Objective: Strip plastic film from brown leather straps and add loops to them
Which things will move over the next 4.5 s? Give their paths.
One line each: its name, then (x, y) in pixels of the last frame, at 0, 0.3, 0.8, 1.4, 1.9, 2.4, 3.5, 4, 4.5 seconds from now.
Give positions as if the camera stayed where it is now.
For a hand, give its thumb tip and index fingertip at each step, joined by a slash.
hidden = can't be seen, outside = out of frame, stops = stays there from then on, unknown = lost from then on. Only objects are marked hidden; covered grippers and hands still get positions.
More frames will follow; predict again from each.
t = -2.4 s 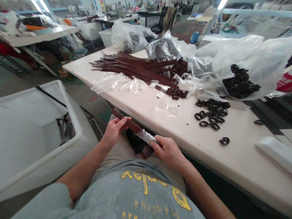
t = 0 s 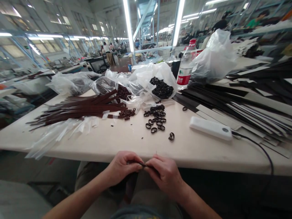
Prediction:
brown leather strap: (143, 165) (169, 149) (179, 143) (177, 142) (176, 145) (132, 158) (122, 175) (120, 177) (116, 180)
small brown leather loop: hidden hidden hidden (119, 121) (122, 126) (127, 155) (121, 176) (115, 175) (113, 180)
left hand: (142, 167)/(143, 167) (135, 132)/(134, 133) (124, 117)/(124, 117) (117, 121)/(117, 122) (123, 125)/(123, 125) (126, 155)/(128, 154) (117, 177)/(120, 170) (113, 178)/(117, 171) (113, 182)/(117, 175)
right hand: (146, 166)/(146, 170) (163, 147)/(164, 152) (172, 140)/(173, 144) (171, 141)/(172, 144) (168, 143)/(168, 146) (132, 159)/(133, 162) (121, 178)/(124, 182) (124, 186)/(128, 188) (126, 193)/(131, 194)

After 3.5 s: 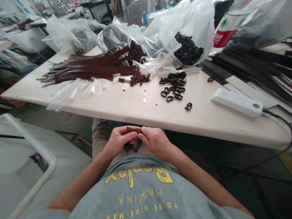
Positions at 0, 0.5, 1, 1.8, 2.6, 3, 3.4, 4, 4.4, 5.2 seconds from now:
brown leather strap: (138, 131) (136, 133) (131, 135) (179, 92) (137, 137) (133, 132) (132, 134) (133, 135) (138, 138) (141, 136)
clear plastic film sleeve: hidden hidden hidden (155, 129) (142, 140) (140, 139) (143, 141) (150, 144) (152, 146) (152, 143)
small brown leather loop: (138, 132) (132, 131) (130, 135) hidden hidden hidden hidden hidden hidden hidden
left hand: (135, 132)/(137, 128) (131, 132)/(133, 129) (130, 136)/(132, 131) (157, 135)/(159, 131) (136, 139)/(140, 133) (111, 119)/(123, 118) (122, 123)/(127, 124) (118, 122)/(124, 124) (126, 124)/(133, 129) (147, 141)/(147, 142)
right hand: (137, 134)/(139, 137) (139, 140)/(142, 142) (139, 145)/(143, 147) (138, 116)/(142, 118) (144, 146)/(145, 150) (146, 148)/(152, 156) (143, 146)/(144, 148) (151, 148)/(152, 150) (154, 151)/(160, 157) (154, 146)/(154, 147)

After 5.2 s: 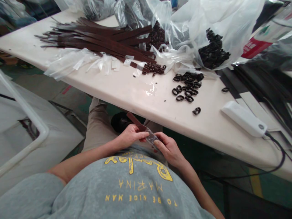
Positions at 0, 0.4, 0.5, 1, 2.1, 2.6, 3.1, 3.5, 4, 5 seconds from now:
brown leather strap: (142, 128) (143, 133) (143, 133) (147, 131) (146, 134) (152, 133) (160, 135) (166, 119) (152, 122) (135, 126)
small brown leather loop: hidden hidden hidden hidden hidden hidden (150, 68) (148, 100) (146, 118) (136, 128)
left hand: (149, 135)/(147, 136) (135, 123)/(132, 127) (135, 124)/(131, 129) (145, 127)/(139, 134) (142, 135)/(141, 135) (148, 102)/(147, 105) (150, 72)/(151, 71) (148, 101)/(148, 97) (147, 123)/(147, 117) (135, 130)/(135, 125)
right hand: (154, 141)/(153, 142) (155, 138)/(155, 144) (156, 138)/(156, 144) (145, 133)/(143, 130) (146, 137)/(145, 136) (152, 134)/(151, 137) (158, 135)/(156, 137) (162, 120)/(161, 123) (149, 123)/(148, 127) (134, 131)/(137, 135)

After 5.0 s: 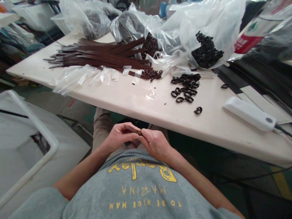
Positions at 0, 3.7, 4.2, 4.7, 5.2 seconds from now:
right hand: (138, 136)/(141, 140) (145, 81)/(144, 71) (173, 82)/(174, 75) (184, 76)/(183, 68) (182, 77)/(183, 66)

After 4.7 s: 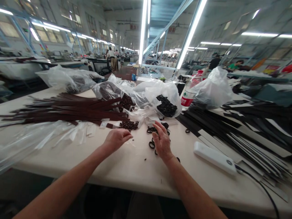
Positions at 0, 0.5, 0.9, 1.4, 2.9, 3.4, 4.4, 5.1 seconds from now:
clear plastic film sleeve: hidden hidden (144, 112) (137, 139) (102, 209) (106, 196) outside outside
left hand: (132, 136)/(129, 139) (142, 112)/(138, 112) (137, 113)/(135, 115) (124, 165)/(124, 169) (104, 214)/(107, 201) outside outside outside/(22, 216)
right hand: (154, 132)/(152, 124) (153, 134)/(152, 124) (151, 134)/(149, 126) (139, 141)/(131, 146) (95, 191)/(94, 194) (98, 184)/(100, 185) (107, 115)/(107, 115) (103, 114)/(104, 113)

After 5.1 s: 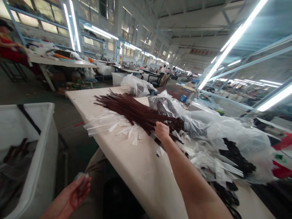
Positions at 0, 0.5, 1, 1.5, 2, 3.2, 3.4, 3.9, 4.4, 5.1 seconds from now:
clear plastic film sleeve: (81, 178) (89, 182) (99, 182) (100, 191) (75, 184) (78, 194) (92, 205) (102, 205) (107, 204) outside
bunch of brown leather straps: (157, 127) (185, 141) outside (230, 216) stops
brown leather strap: hidden hidden hidden hidden outside outside outside outside (109, 211) (92, 210)
left hand: (86, 183)/(86, 177) (88, 193)/(90, 189) (107, 188)/(109, 188) (105, 195)/(108, 192) (83, 179)/(79, 190) (92, 200)/(96, 202) outside (104, 206)/(109, 209) (103, 196)/(107, 198) outside/(119, 218)
right hand: (155, 127)/(155, 127) (190, 145)/(189, 149) outside (202, 180)/(204, 178) (215, 206)/(215, 206) outside outside outside outside outside

